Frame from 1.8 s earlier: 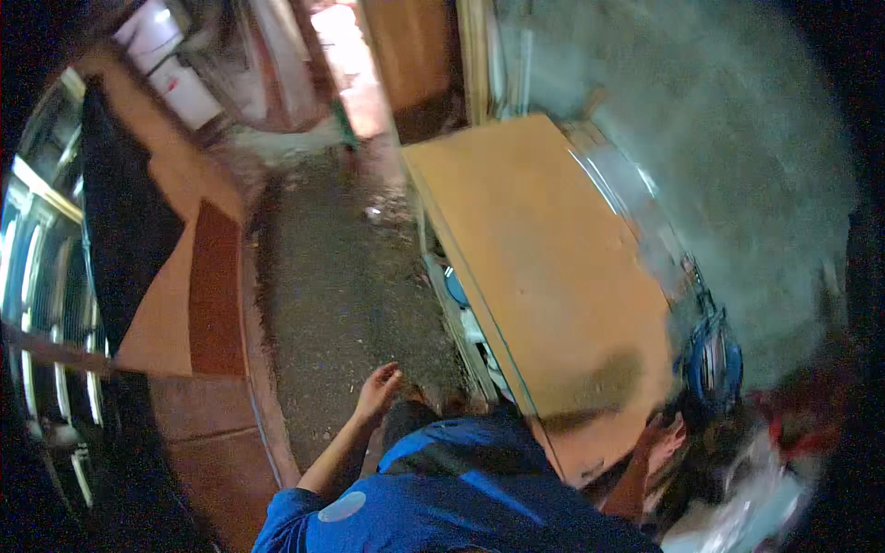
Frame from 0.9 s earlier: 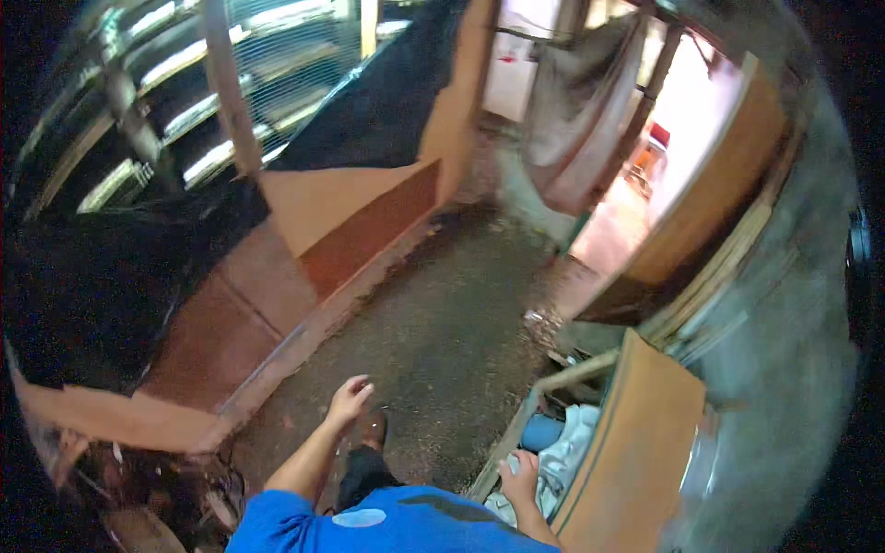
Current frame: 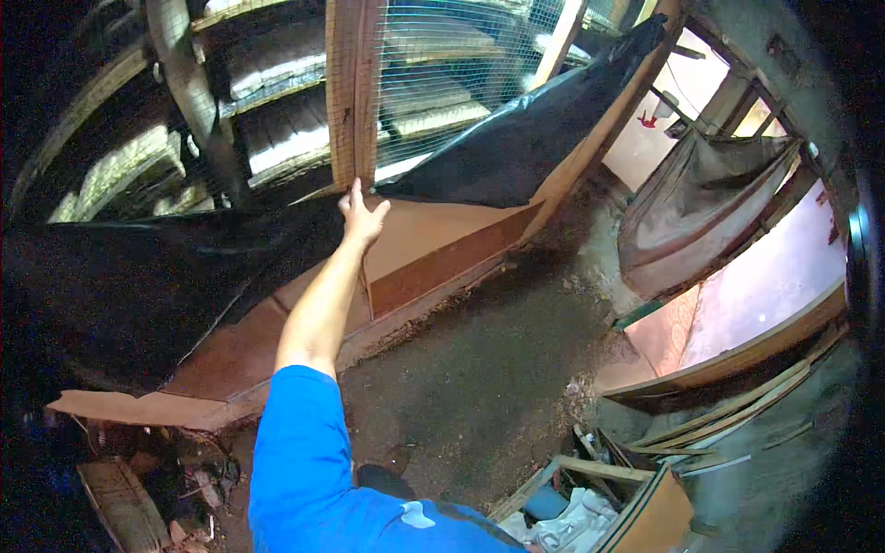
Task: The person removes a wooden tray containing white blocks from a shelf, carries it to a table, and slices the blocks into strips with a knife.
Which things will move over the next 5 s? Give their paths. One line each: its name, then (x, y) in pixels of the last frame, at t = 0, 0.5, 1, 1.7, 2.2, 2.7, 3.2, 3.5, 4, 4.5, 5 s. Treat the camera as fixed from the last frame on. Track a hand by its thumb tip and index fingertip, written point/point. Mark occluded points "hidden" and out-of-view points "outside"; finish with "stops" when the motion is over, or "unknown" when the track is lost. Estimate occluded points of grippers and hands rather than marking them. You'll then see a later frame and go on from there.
wood-framed mesh door with black plastic and light panels: (495, 149) (497, 152) (489, 154) (502, 170) (599, 205) (675, 255) (667, 237) (660, 234) stops
left hand: (387, 204)/(353, 180) (401, 214)/(364, 179) (381, 206)/(356, 180) (397, 237)/(376, 212) (517, 364)/(525, 331) (572, 435)/(587, 408) (543, 400)/(545, 379) (543, 361)/(540, 342) (544, 317)/(537, 303) (561, 298)/(546, 286) (537, 291)/(517, 281)
right hand: (514, 537)/(520, 531) (509, 545)/(513, 535) (518, 547)/(523, 540) (505, 537)/(511, 533) (530, 470)/(536, 464) (632, 396)/(670, 373) (682, 364)/(715, 366) (707, 358)/(728, 370) (732, 327)/(740, 345) (740, 300)/(741, 303) (719, 300)/(717, 302)

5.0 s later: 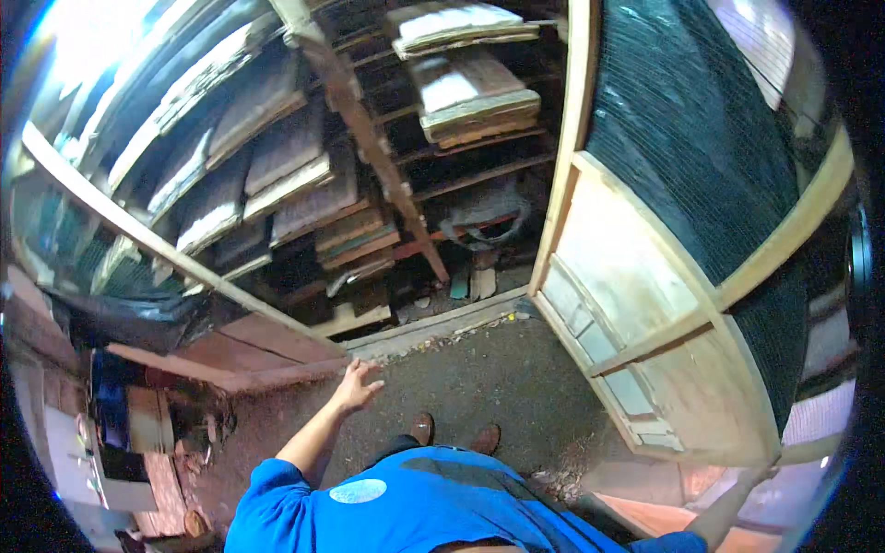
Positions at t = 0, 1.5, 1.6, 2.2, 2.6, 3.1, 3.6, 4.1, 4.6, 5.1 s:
wood-framed mesh door with black plastic and dark panels: (131, 315) (104, 338) (98, 339) (118, 374) (134, 404) (131, 419) (133, 421) (102, 348) stops
wooden tray with white blocks: (256, 100) (256, 100) (256, 100) (256, 100) (256, 100) (256, 100) (256, 100) (256, 100) (267, 124) (270, 122)
left hand: (384, 386)/(377, 367) (214, 306)/(181, 314) (215, 316)/(181, 324) (200, 456)/(196, 477) (198, 501)/(202, 519) (190, 531)/(199, 540) (193, 527)/(204, 531) (215, 433)/(227, 439) (237, 331)/(248, 330) (257, 338)/(267, 336)
right hand: (778, 448)/(777, 446) (502, 408)/(508, 410) (506, 406)/(511, 408) (463, 378)/(470, 386) (498, 394)/(507, 398) (383, 374)/(389, 376) (359, 391)/(375, 389) (294, 310)/(298, 311) (279, 139)/(295, 144) (280, 135)/(282, 135)

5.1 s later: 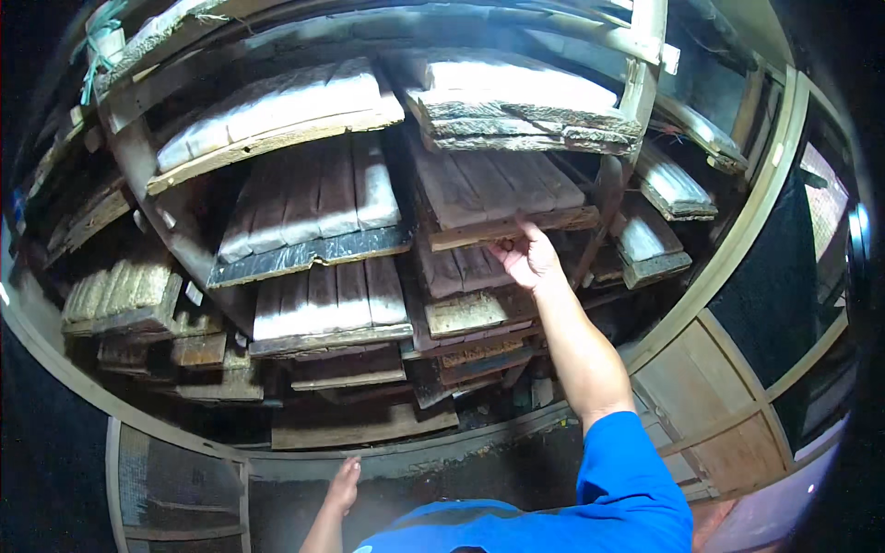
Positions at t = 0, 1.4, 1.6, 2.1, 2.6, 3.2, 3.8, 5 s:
wooden tray with white blocks: (501, 191) (505, 212) (503, 211) (502, 216) (514, 246) (531, 308) (537, 298) (565, 356)
left hand: (356, 463)/(359, 456) (414, 270)/(447, 262) (422, 252)/(459, 248) (425, 255)/(447, 250) (410, 269)/(464, 259) (449, 280)/(481, 271) unknown
right hand: (518, 218)/(506, 216) (533, 252)/(528, 240) (531, 250)/(527, 241) (530, 253)/(524, 244) (542, 307)/(541, 300) (585, 420)/(581, 388) (582, 438)/(583, 401) (594, 514)/(612, 473)

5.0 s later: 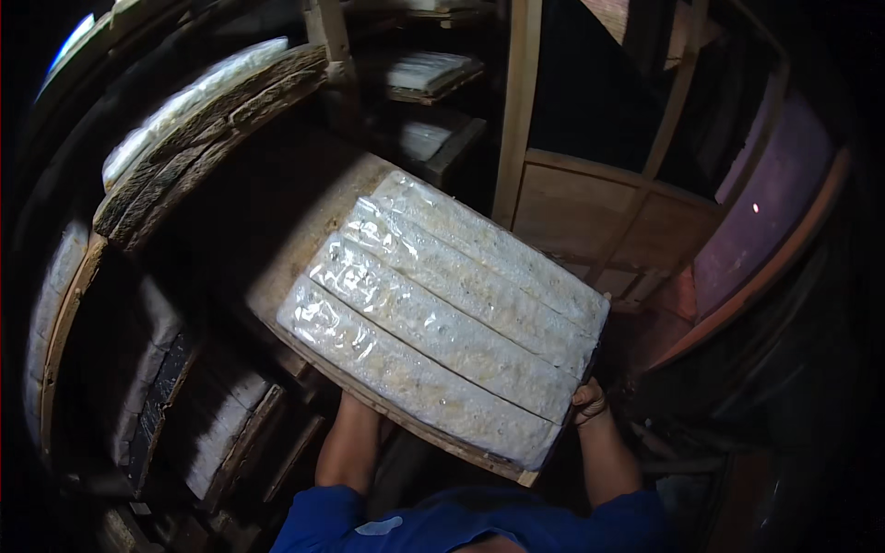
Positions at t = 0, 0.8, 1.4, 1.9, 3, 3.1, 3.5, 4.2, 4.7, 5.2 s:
wooden tray with white blocks: (408, 304) (496, 353) (511, 367) (543, 384) (557, 376) (562, 377) (564, 372) (569, 359) stops
right hand: (573, 396)/(554, 352) (614, 471)/(609, 437) (580, 524)/(579, 503) (542, 544)/(556, 528) (597, 513)/(587, 499) (612, 514)/(599, 499) (636, 509)/(617, 500) (651, 483)/(619, 491) outside outside

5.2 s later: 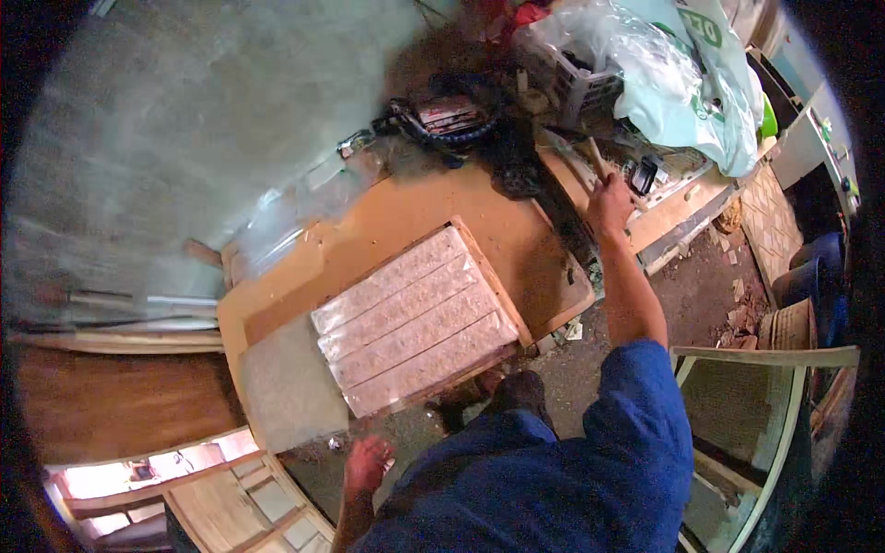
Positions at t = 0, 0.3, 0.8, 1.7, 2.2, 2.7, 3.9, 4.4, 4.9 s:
knife: (600, 166) (521, 268) (377, 384) (457, 349) (496, 335) (545, 306) (374, 400) (373, 353) (443, 310)
left hand: (360, 441)/(375, 437) (384, 437)/(392, 434) (416, 434)/(406, 422) (402, 426)/(363, 410) (403, 426)/(363, 411) (400, 427)/(363, 411) (407, 424)/(362, 407) stops
right hand: (594, 183)/(605, 179) (537, 279)/(541, 262) (389, 387)/(389, 372) (464, 354)/(468, 338) (518, 331)/(518, 320) (552, 306)/(563, 298) (390, 396)/(383, 380) (384, 350)/(385, 335) (447, 313)/(453, 301)

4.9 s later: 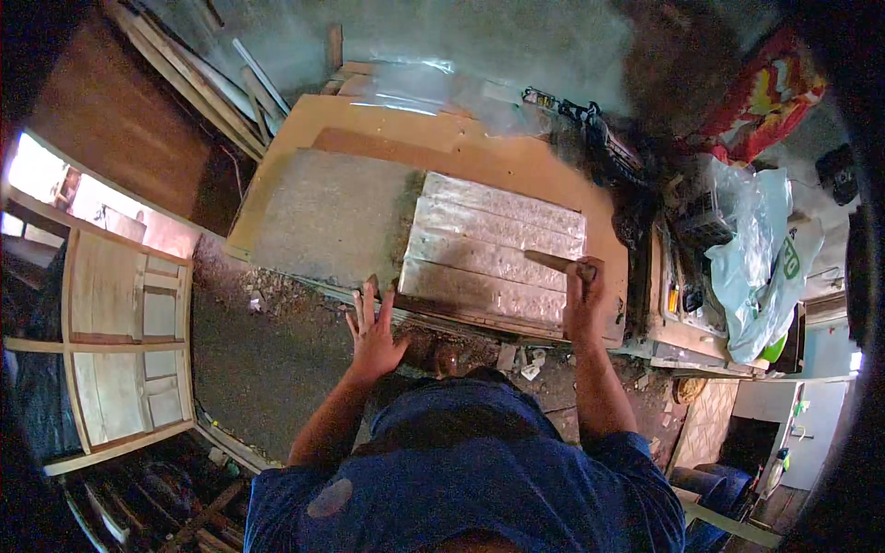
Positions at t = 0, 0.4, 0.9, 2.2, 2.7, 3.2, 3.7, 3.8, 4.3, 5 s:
knife: (559, 263) (585, 276) (610, 283) (451, 252) (524, 222) (571, 246) (591, 260) (612, 251) (584, 257) (477, 217)
right hand: (564, 267)/(571, 263) (601, 280)/(605, 280) (617, 289)/(624, 287) (467, 256)/(473, 237) (541, 223)/(549, 219) (587, 248)/(591, 248) (609, 259)/(615, 258) (619, 256)/(625, 254) (602, 260)/(610, 254) (489, 228)/(497, 209)

